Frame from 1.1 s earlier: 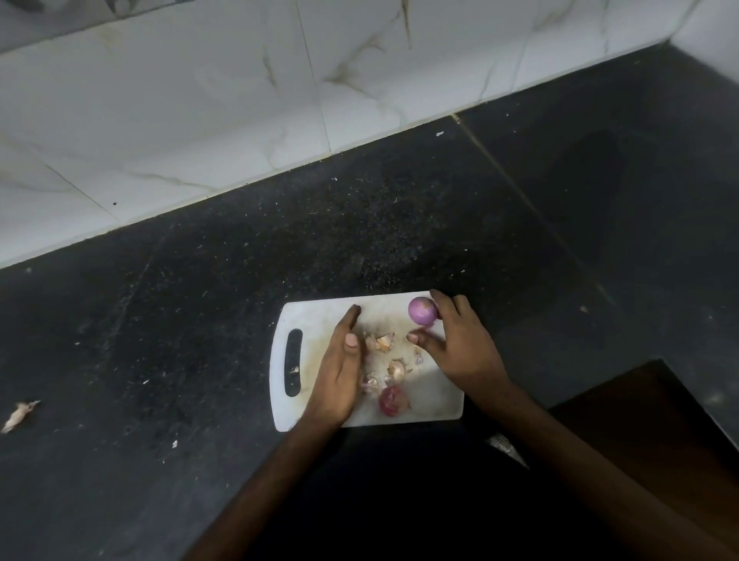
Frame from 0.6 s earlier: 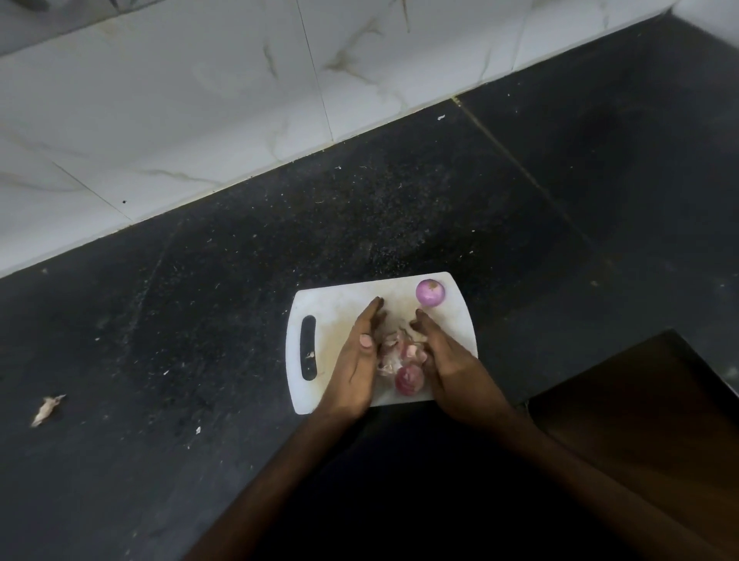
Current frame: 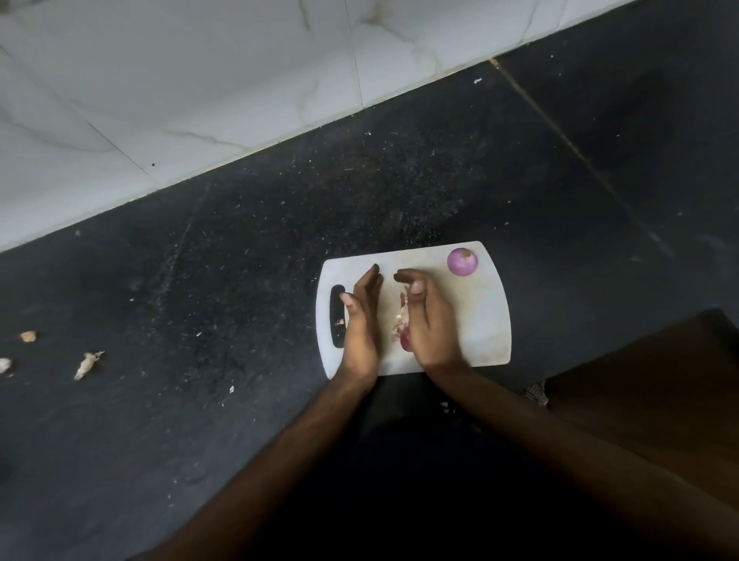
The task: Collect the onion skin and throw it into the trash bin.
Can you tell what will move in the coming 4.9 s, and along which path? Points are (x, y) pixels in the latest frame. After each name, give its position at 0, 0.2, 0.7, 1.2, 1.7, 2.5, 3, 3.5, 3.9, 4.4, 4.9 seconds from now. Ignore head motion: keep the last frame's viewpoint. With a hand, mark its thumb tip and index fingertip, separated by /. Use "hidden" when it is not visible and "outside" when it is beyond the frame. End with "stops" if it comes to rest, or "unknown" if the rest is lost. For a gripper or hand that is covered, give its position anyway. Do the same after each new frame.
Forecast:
bunch of pink onion skins: (403, 323) (412, 319) (404, 311) (389, 342) hidden hidden hidden hidden hidden (416, 280) (306, 296)
left hand: (353, 289)/(378, 277) (353, 282)/(373, 276) (350, 283)/(372, 275) (353, 286)/(361, 276) (387, 297)/(382, 279) (398, 344)/(377, 341) (424, 309)/(425, 297) (430, 314)/(437, 315) (366, 287)/(374, 288) (307, 293)/(315, 288) (208, 321)/(215, 296)
right hand: (417, 281)/(399, 276) (450, 276)/(432, 278) (394, 327)/(404, 276) (385, 348)/(379, 331) (431, 308)/(420, 309) (474, 288)/(475, 291) (461, 290)/(462, 304) (450, 311)/(459, 311) (447, 287)/(447, 294) (408, 285)/(416, 287) (244, 282)/(233, 296)

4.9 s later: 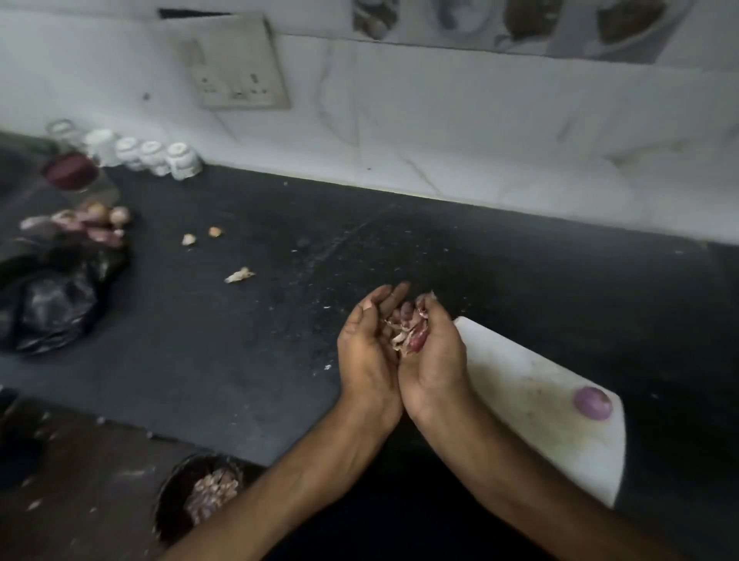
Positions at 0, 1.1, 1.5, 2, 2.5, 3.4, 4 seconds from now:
bunch of pink onion skins: (408, 331) (254, 490) (222, 497) (211, 492) (211, 492) (211, 492) hidden
left hand: (377, 307)/(393, 293) outside/(123, 549) outside/(85, 551) outside/(82, 530) (6, 558)/(62, 507) (371, 478)/(421, 450) (508, 370)/(539, 392)
right hand: (421, 297)/(415, 304) (133, 546)/(120, 556) (120, 509)/(104, 529) (130, 480)/(131, 501) (102, 464)/(84, 494) (455, 464)/(418, 476) (588, 422)/(552, 410)

